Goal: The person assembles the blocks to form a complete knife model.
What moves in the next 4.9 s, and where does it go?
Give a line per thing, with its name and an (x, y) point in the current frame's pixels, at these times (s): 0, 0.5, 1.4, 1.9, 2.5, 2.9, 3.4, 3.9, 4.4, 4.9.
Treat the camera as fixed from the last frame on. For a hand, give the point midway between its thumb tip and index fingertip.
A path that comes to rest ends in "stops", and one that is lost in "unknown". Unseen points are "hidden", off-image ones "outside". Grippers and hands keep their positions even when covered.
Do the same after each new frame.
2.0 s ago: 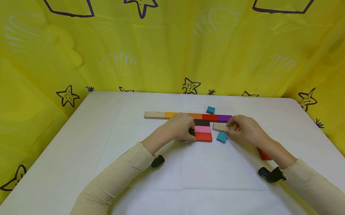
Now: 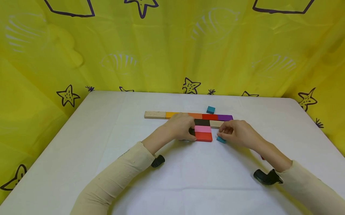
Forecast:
small teal square block: (222, 139) (227, 155) stops
red rectangular block: (263, 157) (263, 157) (263, 157) (264, 149) (262, 150) (263, 150) (255, 147) (241, 140) (228, 136) (221, 133)
right hand: (223, 136) (230, 150) (260, 151) (266, 154) (268, 155) (271, 155) (262, 151) (248, 145) (235, 140) (228, 136)

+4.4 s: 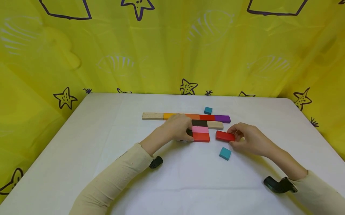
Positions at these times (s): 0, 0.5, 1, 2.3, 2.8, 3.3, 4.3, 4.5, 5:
small teal square block: (225, 153) (225, 153) (225, 153) (225, 153) (225, 153) (225, 153) (227, 148) (229, 143) (231, 135)
red rectangular block: (225, 136) (219, 134) (217, 132) stops
right hand: (232, 140) (225, 136) (225, 134) (226, 137) (230, 148) (230, 157) (234, 152) (236, 147) (236, 137)

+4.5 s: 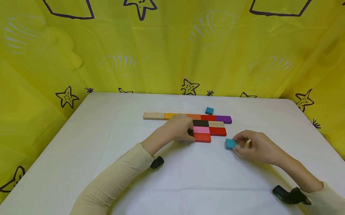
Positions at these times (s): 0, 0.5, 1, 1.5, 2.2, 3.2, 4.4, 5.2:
small teal square block: (231, 144) (232, 135) (231, 130) (229, 128) (228, 126) stops
right hand: (237, 147) (238, 137) (237, 132) (235, 130) (236, 127) (217, 113) (212, 110) (216, 115)

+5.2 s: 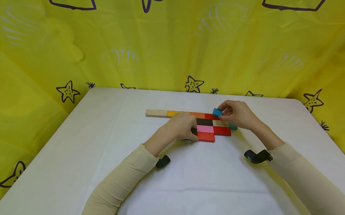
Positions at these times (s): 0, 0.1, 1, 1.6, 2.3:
small blue square block: (217, 112) (218, 114) (220, 130) (221, 139) (219, 138)
right hand: (222, 114) (222, 116) (225, 134) (226, 142) (224, 140)

